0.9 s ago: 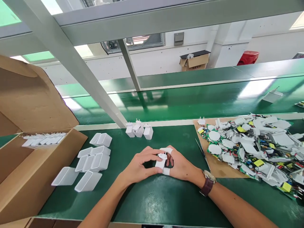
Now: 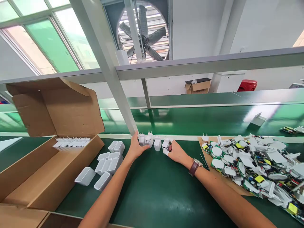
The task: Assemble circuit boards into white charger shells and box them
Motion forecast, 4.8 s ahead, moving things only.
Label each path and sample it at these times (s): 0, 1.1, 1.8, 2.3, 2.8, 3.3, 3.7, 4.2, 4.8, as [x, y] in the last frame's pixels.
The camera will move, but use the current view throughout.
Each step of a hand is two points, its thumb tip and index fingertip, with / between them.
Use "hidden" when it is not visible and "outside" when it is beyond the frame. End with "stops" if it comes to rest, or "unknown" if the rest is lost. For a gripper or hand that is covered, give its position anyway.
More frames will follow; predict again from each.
white assembled charger: [166, 146] hidden [157, 141] stops
white assembled charger: [157, 144] [151, 143] stops
empty white charger shell: [103, 182] [103, 182] [135, 170] [153, 164] [160, 159] [158, 161] [162, 170] [161, 171] [160, 169]
circuit board with white plug cap: hidden hidden hidden hidden [225, 146] [172, 158] [173, 163] stops
white assembled charger: [258, 120] [258, 120] [258, 120] [258, 120] [258, 120] [258, 120] [206, 116] [179, 123] [160, 142]
left hand: [149, 145]/[138, 131] [145, 145]/[146, 143] unknown

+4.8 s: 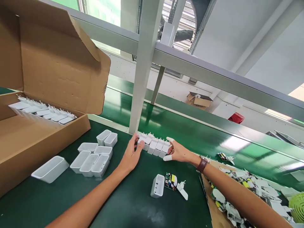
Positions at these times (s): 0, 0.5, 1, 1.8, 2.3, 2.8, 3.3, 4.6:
empty white charger shell: [158, 186] [158, 186] [158, 186] [159, 184] [163, 176] [163, 174] stops
circuit board with white plug cap: [171, 182] [171, 182] [171, 182] [173, 179] [180, 184] [176, 187] stops
circuit board with yellow transformer: [223, 156] [218, 153] [212, 148] [199, 181] stops
left hand: [142, 142]/[137, 134] [139, 136]/[133, 132] [141, 137]/[135, 132] [165, 205]/[169, 167] [168, 190]/[172, 167] [169, 186]/[175, 185] [169, 184]/[174, 184] [166, 185]/[172, 184]
right hand: [163, 159]/[166, 138] [178, 143]/[177, 133] [207, 143]/[207, 139] [179, 191]/[174, 175] [186, 196]/[188, 173] [180, 198]/[183, 176] stops

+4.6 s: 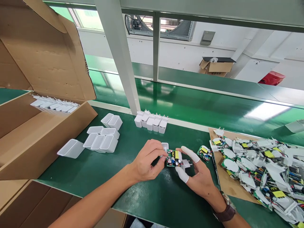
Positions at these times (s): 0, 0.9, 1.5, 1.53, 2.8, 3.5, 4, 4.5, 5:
circuit board with white plug cap: [174, 158] [175, 163] [174, 163] [174, 163] [186, 144] [222, 138] [262, 170] [217, 192] [202, 193]
metal tweezers: [215, 165] [215, 165] [215, 165] [215, 165] [215, 165] hidden hidden [176, 185] [165, 201]
left hand: [164, 158]/[168, 157] [165, 159]/[170, 147] [165, 161]/[171, 150] [165, 160]/[171, 150] [194, 118]/[190, 114] [212, 192]/[220, 192] [229, 195]/[240, 202] [170, 193]/[155, 185] [151, 200]/[146, 203]
right hand: [180, 167]/[181, 149] [179, 171]/[180, 149] [178, 171]/[179, 149] [178, 172]/[179, 149] [190, 153]/[193, 137] [228, 152]/[233, 133] [286, 197]/[270, 156] [237, 215]/[220, 172] [216, 216]/[205, 173]

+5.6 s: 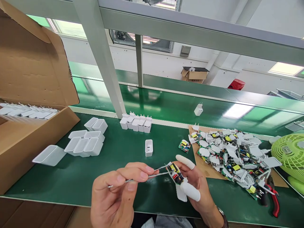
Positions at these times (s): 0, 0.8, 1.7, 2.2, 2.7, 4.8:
metal tweezers: [139, 178] [141, 184] [138, 186] [139, 187] [141, 181] [149, 169]
white assembled charger: [199, 110] [199, 110] [199, 110] [199, 110] [199, 110] [159, 101]
left hand: [130, 183]/[124, 184] [139, 188]/[129, 195] [137, 190]/[126, 201] [139, 190]/[127, 203] [139, 187]/[126, 196] [159, 106]/[161, 97]

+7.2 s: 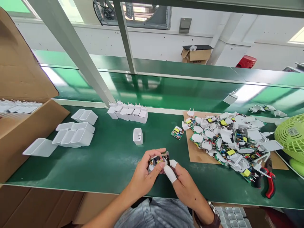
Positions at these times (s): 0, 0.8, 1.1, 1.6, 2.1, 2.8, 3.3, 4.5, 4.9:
circuit board with white plug cap: [159, 161] [144, 177] [144, 177] [145, 176] [145, 178] [144, 174] [143, 172] [141, 176] [142, 176]
metal tweezers: hidden [186, 187] [185, 187] [186, 189] [186, 186] [186, 190] [184, 199] [188, 186] [183, 185]
left hand: [160, 162]/[160, 155] [148, 180]/[151, 174] [148, 179]/[151, 174] [148, 178]/[151, 173] [148, 179]/[151, 175] [147, 176]/[148, 170] [146, 175]/[147, 168] [142, 178]/[145, 171] [142, 179]/[145, 172]
right hand: [169, 168]/[162, 165] [175, 189]/[174, 185] [175, 191]/[173, 184] [174, 193]/[171, 184] [174, 190]/[169, 182] [174, 193]/[170, 184] [173, 197]/[169, 190] [173, 187]/[170, 180] [170, 188]/[166, 180]

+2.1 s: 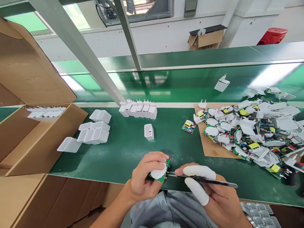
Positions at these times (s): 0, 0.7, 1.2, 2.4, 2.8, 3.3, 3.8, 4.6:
circuit board with white plug cap: [159, 171] [158, 167] [156, 166] [155, 169] [155, 169] [155, 169] [154, 169] [152, 168]
metal tweezers: [202, 180] [202, 184] [201, 193] [203, 180] [198, 179] [198, 182] [196, 182] [193, 188]
left hand: [162, 172]/[165, 169] [160, 169]/[161, 164] [159, 168]/[160, 162] [156, 171]/[158, 165] [155, 171]/[158, 165] [156, 170]/[158, 166] [156, 170]/[156, 164] [155, 170]/[155, 163]
right hand: [189, 183]/[183, 175] [188, 186]/[185, 178] [189, 191]/[184, 184] [188, 181]/[183, 174] [185, 181]/[180, 174] [185, 183]/[179, 175] [185, 181]/[178, 173] [183, 185]/[173, 180]

